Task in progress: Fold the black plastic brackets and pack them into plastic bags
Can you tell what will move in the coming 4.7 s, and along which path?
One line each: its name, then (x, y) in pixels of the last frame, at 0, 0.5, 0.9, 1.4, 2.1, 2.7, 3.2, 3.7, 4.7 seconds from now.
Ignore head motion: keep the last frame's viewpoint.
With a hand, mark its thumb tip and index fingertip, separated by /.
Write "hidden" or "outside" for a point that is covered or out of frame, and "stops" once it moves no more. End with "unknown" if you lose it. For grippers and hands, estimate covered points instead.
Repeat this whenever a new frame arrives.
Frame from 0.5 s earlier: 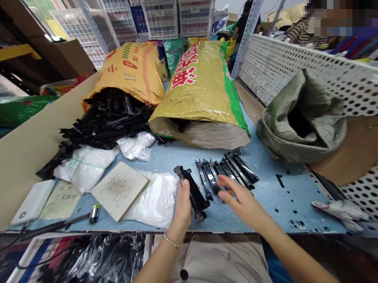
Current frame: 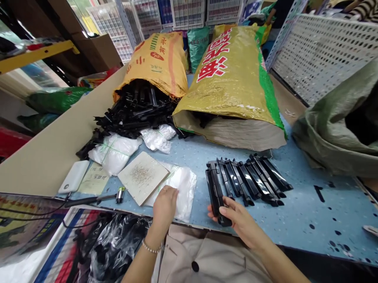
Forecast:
black plastic bracket: (217, 194) (190, 173) (182, 172) (185, 171) (187, 200) (197, 195) (178, 207) hidden hidden
black plastic bracket: (229, 178) (229, 178) (229, 178) (229, 178) (229, 178) (229, 178) (229, 178) (227, 181) (189, 175)
clear plastic bag: (180, 193) (179, 197) (176, 197) (178, 198) (174, 191) (181, 185) (174, 196) hidden hidden
left hand: (178, 193)/(178, 197) (175, 189)/(168, 191) (173, 190)/(165, 191) (178, 193)/(172, 193) (159, 187)/(166, 173) (170, 208)/(173, 191) (178, 241)/(189, 219) (122, 263)/(120, 272) (175, 192)/(168, 192)
right hand: (220, 209)/(214, 204) (194, 185)/(187, 188) (184, 181)/(183, 183) (186, 179)/(185, 183) (197, 201)/(188, 216) (206, 197)/(189, 209) (187, 248)/(179, 220) (235, 189)/(234, 180) (192, 184)/(189, 184)

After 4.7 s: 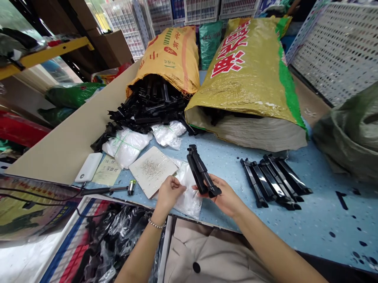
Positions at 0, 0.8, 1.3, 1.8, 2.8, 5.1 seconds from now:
black plastic bracket: (201, 171) (194, 172) (207, 189) (201, 194) hidden hidden
black plastic bracket: (279, 182) (279, 182) (279, 182) (279, 182) (279, 182) (271, 174)
clear plastic bag: (188, 193) (188, 195) (187, 190) (193, 187) hidden hidden
left hand: (186, 187)/(178, 187) (178, 185)/(178, 182) (176, 182)/(181, 181) (191, 216)/(207, 192) (141, 224)/(142, 231) (153, 248)/(152, 252)
right hand: (205, 181)/(201, 181) (197, 179)/(196, 180) (207, 197)/(204, 198) (205, 201)/(204, 208) (267, 191)/(264, 181) (269, 182)/(271, 174)

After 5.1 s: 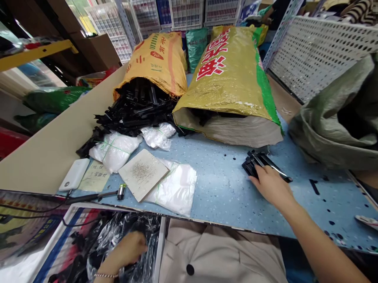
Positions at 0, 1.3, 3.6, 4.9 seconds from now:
black plastic bracket: (253, 167) (196, 167) hidden hidden
black plastic bracket: (275, 167) (275, 167) (264, 169) (184, 164)
clear plastic bag: hidden hidden (177, 188) (181, 195)
left hand: (145, 251)/(144, 255) (178, 187)/(168, 186) (156, 256)/(152, 267) (180, 189)/(171, 186)
right hand: (253, 176)/(254, 168) (200, 179)/(196, 180) (272, 176)/(272, 175) (188, 176)/(186, 178)

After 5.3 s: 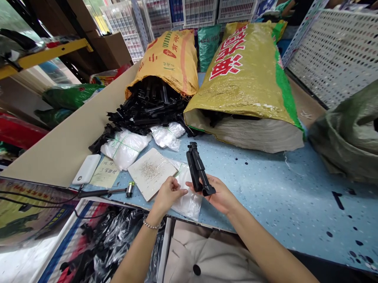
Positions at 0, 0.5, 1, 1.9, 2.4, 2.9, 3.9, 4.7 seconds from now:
black plastic bracket: (198, 169) (193, 171) (205, 186) hidden hidden hidden hidden hidden
yellow-green woven sack: (245, 85) (245, 85) (245, 85) (245, 85) (245, 85) (262, 86) stops
black plastic bracket: hidden hidden hidden hidden hidden hidden (245, 188) (237, 213)
left hand: (187, 191)/(176, 188) (185, 191)/(177, 190) (169, 188)/(179, 173) unknown
right hand: (200, 179)/(197, 181) (195, 182)/(192, 183) (204, 196)/(198, 198) (209, 217)/(201, 212) (262, 152)/(269, 142) (298, 114)/(290, 116) (247, 189)/(242, 184) (253, 223)/(250, 228)

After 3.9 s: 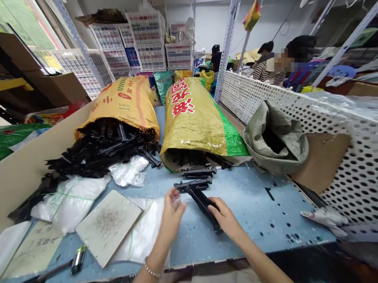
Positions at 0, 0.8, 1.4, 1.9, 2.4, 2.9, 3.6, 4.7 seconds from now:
black plastic bracket: (206, 207) (198, 238) (197, 223) stops
black plastic bracket: (193, 186) (193, 186) (192, 180) (190, 213) (174, 209) (196, 229) stops
black plastic bracket: (198, 173) (198, 173) (198, 173) (198, 173) (198, 173) (187, 195) (178, 205) hidden
left hand: (185, 199)/(177, 187) (201, 222)/(194, 205) (192, 211)/(183, 196) (192, 204)/(182, 188) (178, 198)/(178, 196) (189, 195)/(180, 184) (174, 190)/(172, 187) (196, 195)/(196, 199)
right hand: (209, 207)/(205, 203) (214, 242)/(214, 249) (197, 186)/(196, 183) (195, 190)/(195, 195) (196, 195)/(195, 199) (199, 198)/(195, 195) (191, 219)/(197, 224) (202, 186)/(204, 198)

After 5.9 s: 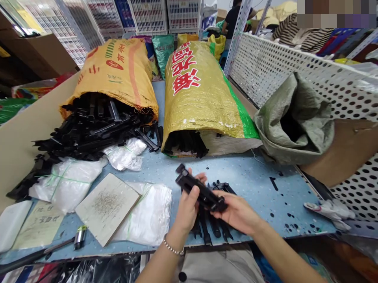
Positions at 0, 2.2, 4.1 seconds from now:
black plastic bracket: (221, 225) (221, 225) (216, 211)
left hand: (194, 187)/(191, 174) (192, 203)/(184, 191) (183, 189)/(187, 194)
right hand: (221, 191)/(211, 194) (197, 221)/(202, 244) (222, 198)/(219, 181)

